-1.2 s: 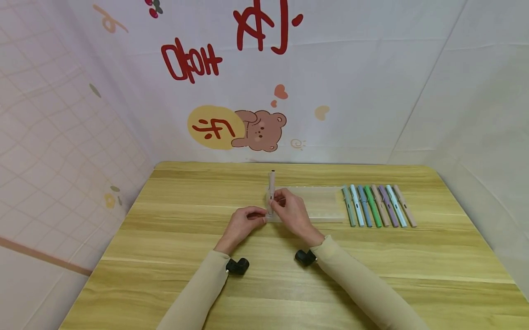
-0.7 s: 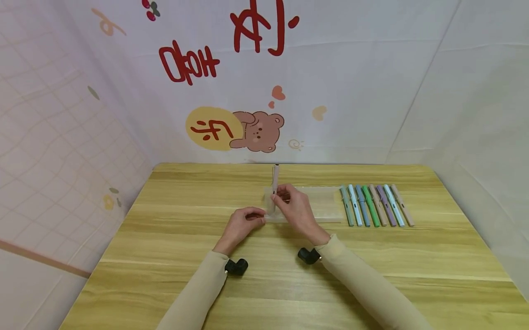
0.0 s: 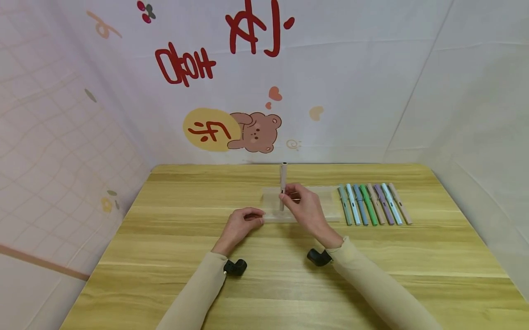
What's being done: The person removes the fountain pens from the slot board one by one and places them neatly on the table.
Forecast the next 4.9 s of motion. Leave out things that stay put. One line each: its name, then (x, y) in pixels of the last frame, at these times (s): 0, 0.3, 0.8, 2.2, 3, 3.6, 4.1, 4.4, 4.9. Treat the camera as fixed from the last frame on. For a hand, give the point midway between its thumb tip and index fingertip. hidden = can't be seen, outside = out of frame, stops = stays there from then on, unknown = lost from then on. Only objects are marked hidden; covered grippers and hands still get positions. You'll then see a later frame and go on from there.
pale pink fountain pen: (283, 186) (289, 186) (302, 185) (342, 183) (364, 180) (384, 184) (398, 185) (404, 188) (411, 191)
right hand: (281, 193) (287, 194) (301, 192) (342, 189) (366, 187) (387, 189) (403, 191) (409, 192) (416, 194)

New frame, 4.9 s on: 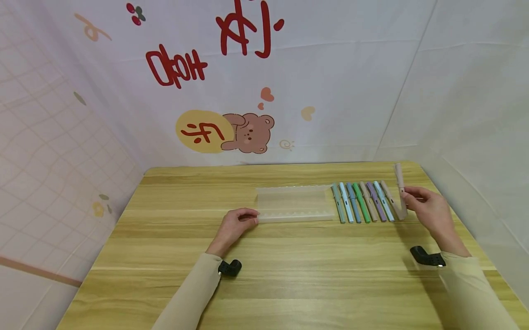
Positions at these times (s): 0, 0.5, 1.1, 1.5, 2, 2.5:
pale pink fountain pen: (402, 189) (404, 191) (403, 196) (402, 198) (400, 199) hidden

